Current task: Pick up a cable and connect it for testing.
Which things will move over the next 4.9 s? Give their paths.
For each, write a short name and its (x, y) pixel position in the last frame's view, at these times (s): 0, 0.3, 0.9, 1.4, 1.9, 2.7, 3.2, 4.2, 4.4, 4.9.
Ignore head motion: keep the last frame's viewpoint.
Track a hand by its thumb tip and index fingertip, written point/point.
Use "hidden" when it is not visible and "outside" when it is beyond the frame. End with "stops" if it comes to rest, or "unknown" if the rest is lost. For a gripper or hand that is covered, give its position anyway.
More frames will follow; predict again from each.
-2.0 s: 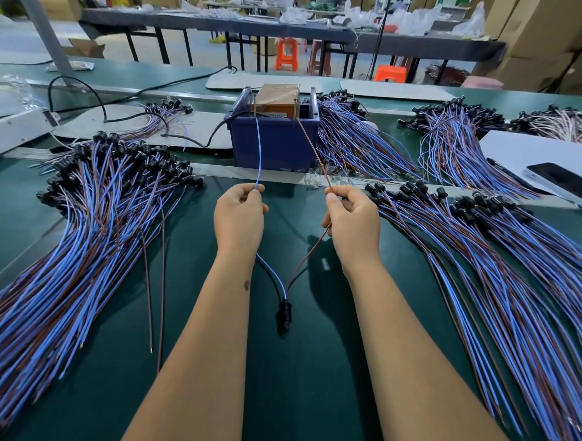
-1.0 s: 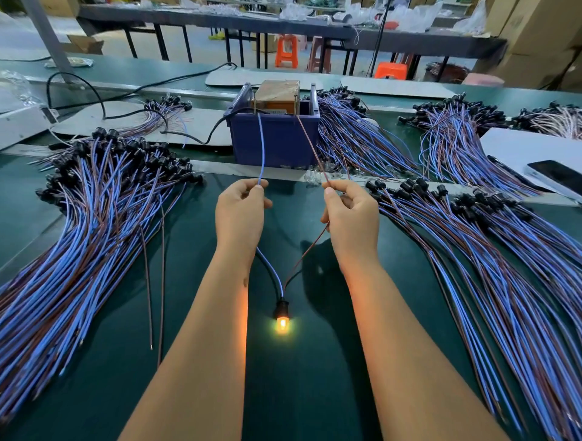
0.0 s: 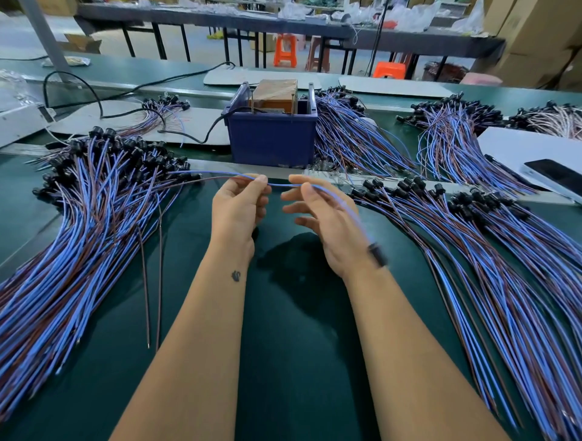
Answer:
blue and brown cable with bulb socket: (289, 185) (353, 215) (431, 219) hidden hidden hidden hidden hidden hidden hidden
blue and brown cable with bulb socket: hidden hidden hidden hidden hidden hidden (229, 237) (300, 175) (300, 180) (293, 191)
left hand: (263, 178)/(260, 181) (323, 248)/(341, 245) (323, 238)/(352, 242) (313, 224)/(332, 227) (222, 204)/(215, 201) (227, 210)/(212, 209) (279, 218)/(288, 194) (287, 199)/(304, 182) (284, 184)/(299, 169) (294, 190)/(294, 178)
right hand: (301, 186)/(288, 181) (353, 191)/(342, 196) (430, 201)/(425, 207) (325, 214)/(324, 199) (311, 211)/(308, 207) (308, 211)/(303, 211) (309, 213)/(311, 197) (299, 187)/(285, 185) (299, 194)/(283, 197) (297, 196)/(286, 211)

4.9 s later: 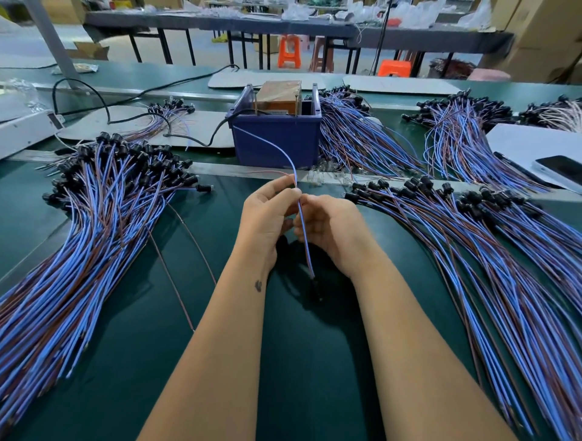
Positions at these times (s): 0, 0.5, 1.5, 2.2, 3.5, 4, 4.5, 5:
blue and brown cable with bulb socket: (297, 193) (312, 211) (300, 217) (277, 241) (268, 238) (268, 237) stops
left hand: (298, 192)/(298, 180) (316, 219)/(322, 210) (277, 192)/(282, 195) (264, 187)/(282, 184) (254, 190)/(270, 180) stops
right hand: (301, 198)/(290, 213) (311, 200)/(314, 195) (307, 205)/(303, 199) (318, 206)/(315, 197) (317, 208)/(314, 199) (321, 208)/(319, 197) stops

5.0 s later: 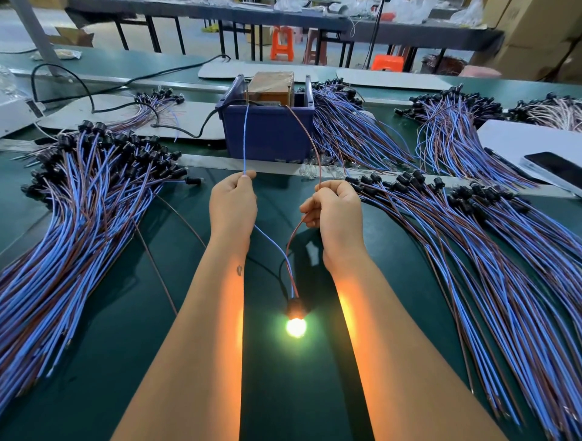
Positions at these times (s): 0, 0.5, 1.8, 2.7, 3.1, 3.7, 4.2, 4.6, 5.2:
blue and brown cable with bulb socket: (256, 227) (274, 214) (448, 244) hidden hidden hidden hidden hidden hidden
blue and brown cable with bulb socket: hidden hidden hidden hidden hidden (134, 201) (219, 188) (254, 224) (317, 205)
left hand: (241, 181)/(258, 173) (276, 170)/(293, 168) (332, 240)/(346, 234) (163, 205)/(157, 207) (163, 194)/(163, 173) (160, 164)/(163, 159) (302, 148)/(306, 138) (347, 254)/(345, 245) (331, 208)/(347, 237)
right hand: (318, 199)/(315, 189) (282, 204)/(274, 196) (410, 179)/(411, 186) (285, 210)/(283, 204) (283, 211)/(282, 206) (285, 207)/(281, 207) (307, 166)/(267, 176) (319, 175)/(295, 186) (315, 177)/(302, 171)

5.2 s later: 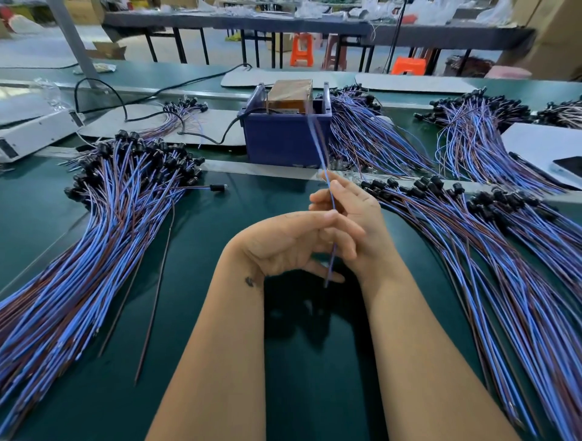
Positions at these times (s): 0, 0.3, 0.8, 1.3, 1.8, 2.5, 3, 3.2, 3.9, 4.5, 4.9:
blue and brown cable with bulb socket: (333, 209) (319, 226) (301, 235) (295, 235) (289, 231) (280, 231) (283, 234) (283, 235) (277, 234) stops
left hand: (346, 212)/(361, 241) (272, 182)/(292, 190) (298, 190)/(306, 191) (285, 185)/(296, 189) (279, 179)/(292, 180) (273, 181)/(283, 182) (277, 185)/(288, 185) (276, 185)/(287, 185) (265, 183)/(277, 187) stops
right hand: (331, 182)/(319, 176) (312, 194)/(301, 197) (298, 206)/(289, 215) (310, 197)/(300, 202) (308, 196)/(298, 201) (315, 195)/(304, 198) (317, 195)/(305, 198) (317, 196)/(304, 198) (311, 197)/(299, 199) (321, 196)/(308, 195) (321, 196)/(308, 196)

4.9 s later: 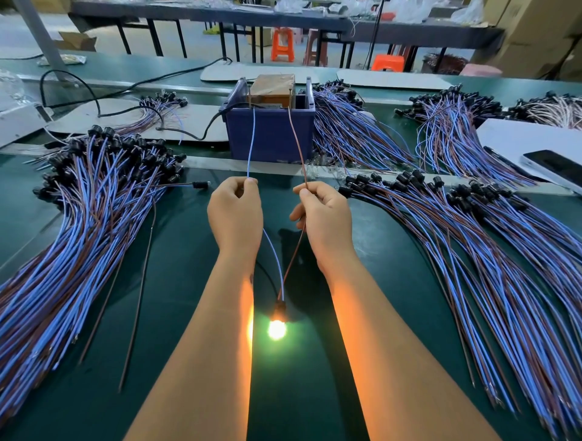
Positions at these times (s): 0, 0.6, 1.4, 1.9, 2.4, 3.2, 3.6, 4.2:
blue and brown cable with bulb socket: (264, 230) (275, 218) (349, 224) (406, 251) hidden hidden hidden hidden
blue and brown cable with bulb socket: (168, 185) (168, 185) (168, 185) (168, 185) (168, 185) (162, 190) (165, 191) (253, 210)
left hand: (247, 178)/(261, 183) (259, 173)/(266, 178) (329, 250)/(339, 246) (324, 247)/(354, 247) (343, 254)/(371, 262) (205, 192)/(184, 165) (206, 182)/(217, 172) (305, 255)/(315, 271)
right hand: (307, 191)/(293, 191) (292, 198)/(279, 191) (359, 190)/(349, 187) (392, 186)/(386, 193) (380, 189)/(381, 173) (266, 204)/(255, 206) (279, 192)/(265, 197) (275, 189)/(248, 203)

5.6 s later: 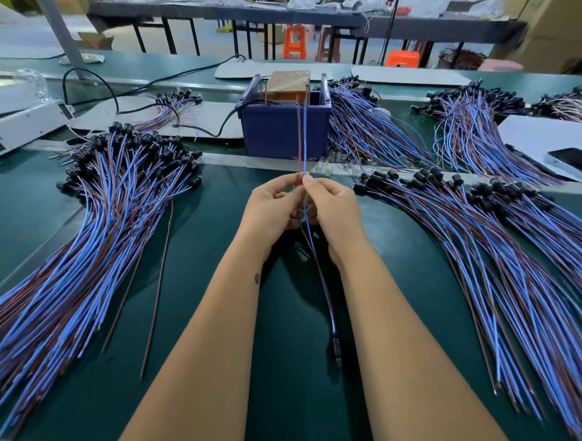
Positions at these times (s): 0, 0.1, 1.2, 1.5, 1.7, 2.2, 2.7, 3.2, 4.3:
blue and brown cable with bulb socket: (306, 223) (308, 225) (273, 225) (270, 221) stops
left hand: (305, 186)/(311, 177) (303, 192)/(314, 179) (255, 171)/(263, 158) (254, 170)/(264, 158) (253, 169)/(261, 156) (251, 170)/(258, 158) (252, 172)/(257, 159) (252, 173)/(258, 159) (263, 170)/(277, 162)
right hand: (302, 182)/(294, 195) (308, 181)/(300, 193) (329, 183)/(317, 169) (328, 183)/(316, 170) (327, 184)/(315, 169) (325, 183)/(314, 169) (326, 181)/(316, 167) (324, 180)/(313, 166) (315, 176)/(303, 162)

